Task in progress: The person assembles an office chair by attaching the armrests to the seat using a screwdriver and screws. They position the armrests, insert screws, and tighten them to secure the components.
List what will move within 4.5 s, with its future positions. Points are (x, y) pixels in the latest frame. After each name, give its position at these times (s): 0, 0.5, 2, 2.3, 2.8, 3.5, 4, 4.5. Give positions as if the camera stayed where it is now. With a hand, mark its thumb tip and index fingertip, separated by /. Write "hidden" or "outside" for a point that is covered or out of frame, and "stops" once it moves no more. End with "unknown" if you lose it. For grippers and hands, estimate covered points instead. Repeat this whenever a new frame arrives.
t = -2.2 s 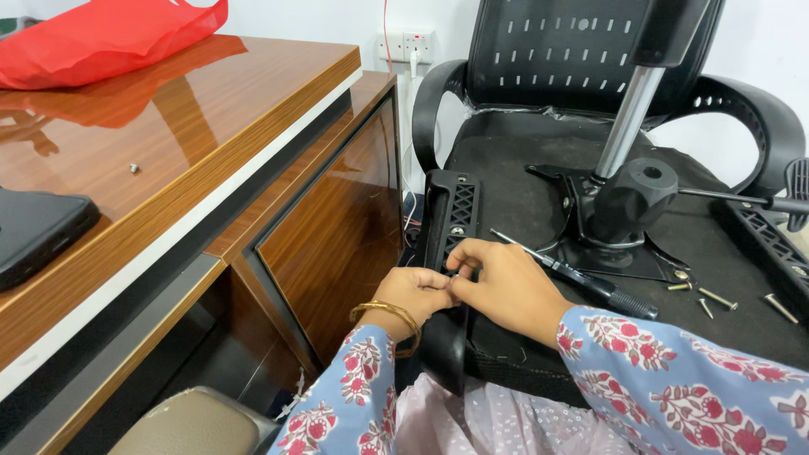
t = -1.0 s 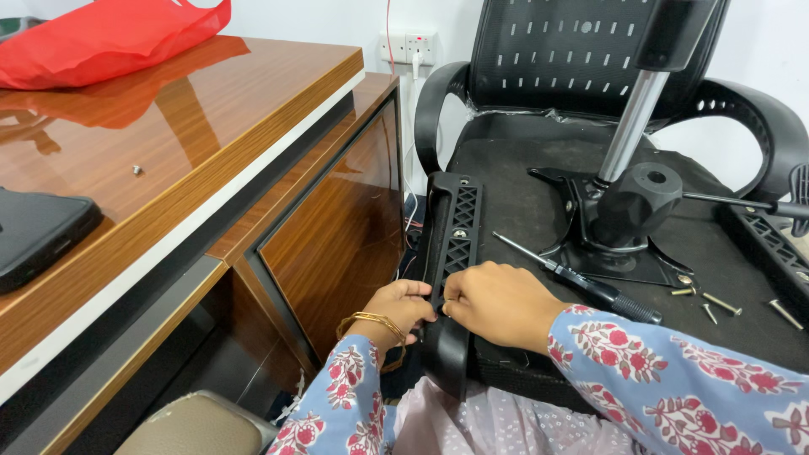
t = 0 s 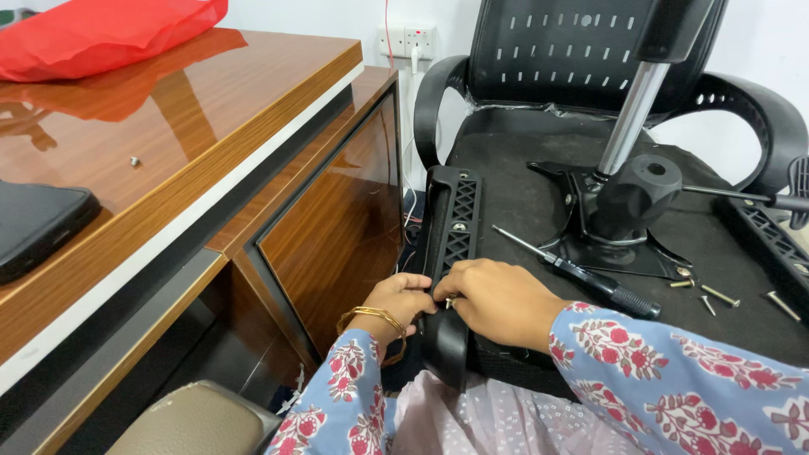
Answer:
left hand: (433, 307)/(430, 285) (435, 308)/(434, 288) (436, 307)/(429, 291) (434, 310)/(427, 295) (435, 309)/(430, 296) (436, 288)/(431, 290) stops
right hand: (461, 304)/(441, 301) (452, 304)/(438, 296) (450, 304)/(444, 297) (451, 306)/(445, 301) (453, 305)/(446, 300) (455, 282)/(449, 280) (456, 304)/(446, 298) (456, 309)/(446, 292)

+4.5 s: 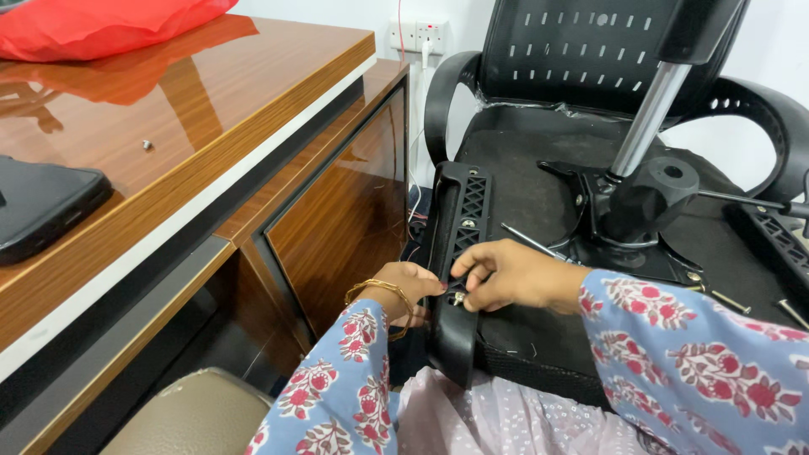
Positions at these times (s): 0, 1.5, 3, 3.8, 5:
black-handled screwdriver: (546, 250) (546, 250) (615, 261) (629, 285) (593, 295)
left hand: (444, 286)/(437, 287) (457, 311)/(430, 291) (580, 279)/(564, 260) (590, 282)/(551, 267) (571, 293)/(540, 266)
right hand: (463, 305)/(453, 288) (471, 286)/(484, 291) (582, 288)/(585, 278) (617, 282)/(610, 282) (713, 293)/(718, 268)

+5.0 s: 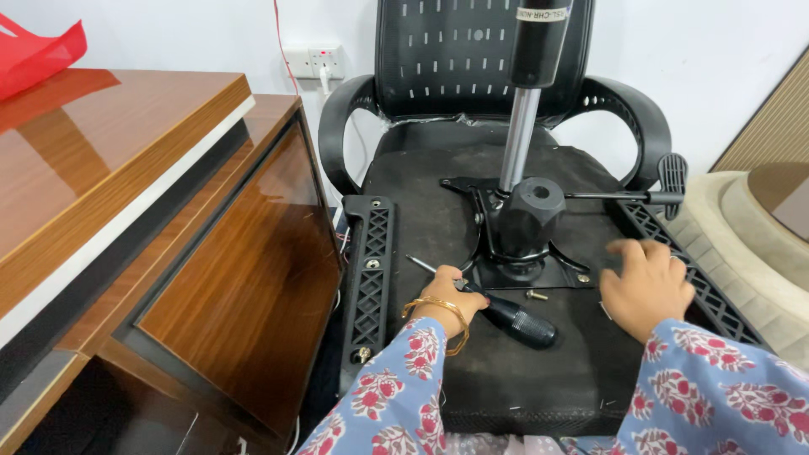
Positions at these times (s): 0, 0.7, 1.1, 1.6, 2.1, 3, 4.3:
long brass screw: hidden (506, 261) (369, 249) (359, 258) (366, 257) hidden (363, 253)
left hand: (484, 301)/(455, 277) (432, 250)/(412, 239) (376, 256)/(374, 255) (383, 262)/(372, 250) (386, 260)/(376, 248) (382, 264)/(372, 250) (382, 265)/(370, 255)
right hand: (607, 278)/(608, 253) (525, 266)/(522, 253) (393, 244)/(392, 242) (382, 253)/(385, 254) (378, 246)/(388, 252) (371, 255)/(374, 248) (385, 253)/(388, 250)

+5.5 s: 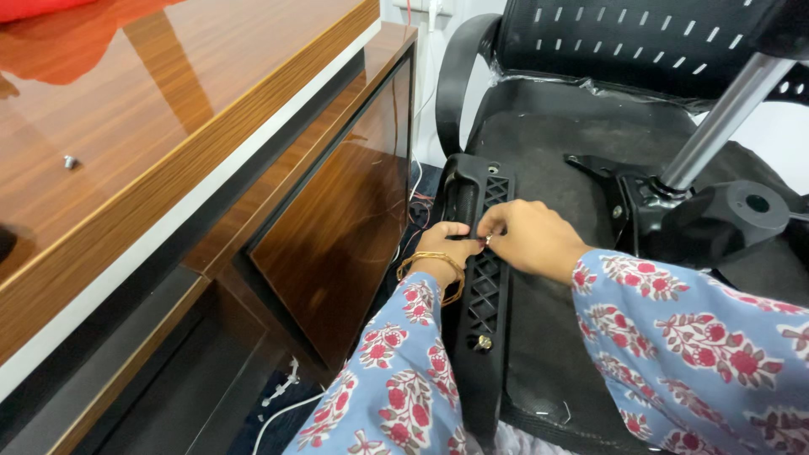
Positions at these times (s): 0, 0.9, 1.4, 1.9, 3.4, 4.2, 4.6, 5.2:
black-handled screwdriver: hidden hidden hidden hidden (606, 295) (689, 355) (745, 344) (705, 353)
left hand: (483, 245)/(469, 230) (482, 246)/(466, 233) (483, 247)/(466, 233) (482, 247)/(466, 234) (500, 211)/(491, 191) (685, 351)/(676, 323) (734, 382)/(723, 338) (701, 396)/(679, 346)
right hand: (493, 239)/(489, 235) (492, 237)/(492, 231) (491, 236)/(493, 227) (500, 238)/(490, 229) (570, 238)/(569, 223) (731, 389)/(736, 369) (782, 344)/(742, 346) (737, 343)/(722, 361)

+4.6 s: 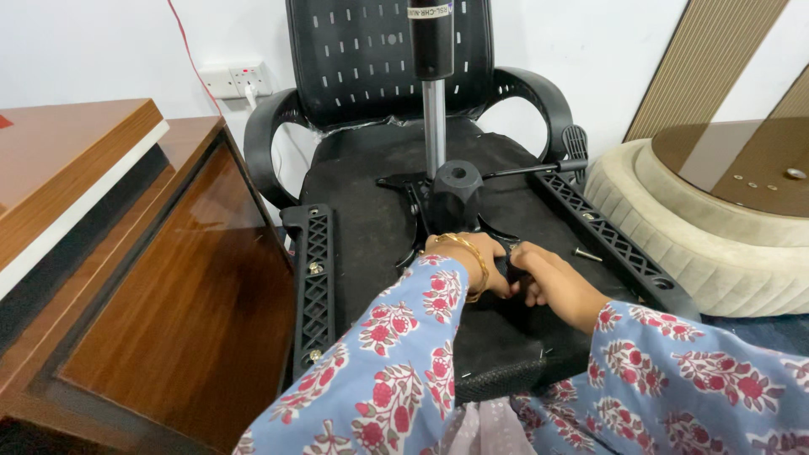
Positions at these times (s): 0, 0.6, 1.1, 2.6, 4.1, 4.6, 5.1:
black-handled screwdriver: (503, 269) (490, 287) (482, 266) (359, 175) (299, 176) (271, 168) (274, 167)
left hand: (501, 299)/(497, 270) (489, 320)/(479, 289) (479, 284)/(480, 251) (313, 270)/(310, 261) (322, 211)/(298, 202) (314, 205)/(304, 197) (314, 204)/(295, 194)
right hand: (518, 259)/(508, 271) (502, 271)/(505, 287) (496, 246)/(502, 275) (370, 153)/(384, 135) (278, 175)/(295, 146) (245, 190)/(260, 154) (250, 187)/(279, 139)

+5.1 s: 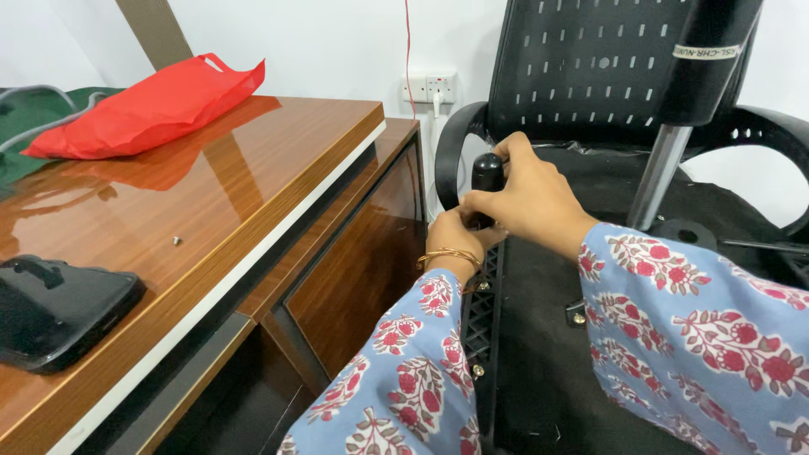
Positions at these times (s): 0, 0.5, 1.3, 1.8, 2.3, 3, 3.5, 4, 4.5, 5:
black-handled screwdriver: (484, 187) (501, 187) (496, 197) (491, 196) (482, 199) (486, 196) (477, 195) (483, 186) (494, 190) (485, 199)
left hand: (508, 229)/(488, 214) (508, 231)/(490, 213) (511, 230)/(489, 213) (502, 235)/(484, 218) (498, 237)/(489, 205) (509, 243)/(474, 234) (502, 230)/(475, 211) (508, 225)/(475, 222) (512, 224)/(480, 229) (501, 229)/(481, 219)
right hand: (467, 204)/(500, 163) (492, 202)/(518, 143) (485, 190)/(499, 154) (487, 190)/(490, 160) (472, 194)/(483, 164) (475, 205)/(493, 167) (464, 207)/(486, 169) (461, 201)/(504, 174) (479, 203)/(507, 185) (469, 213)/(497, 187)

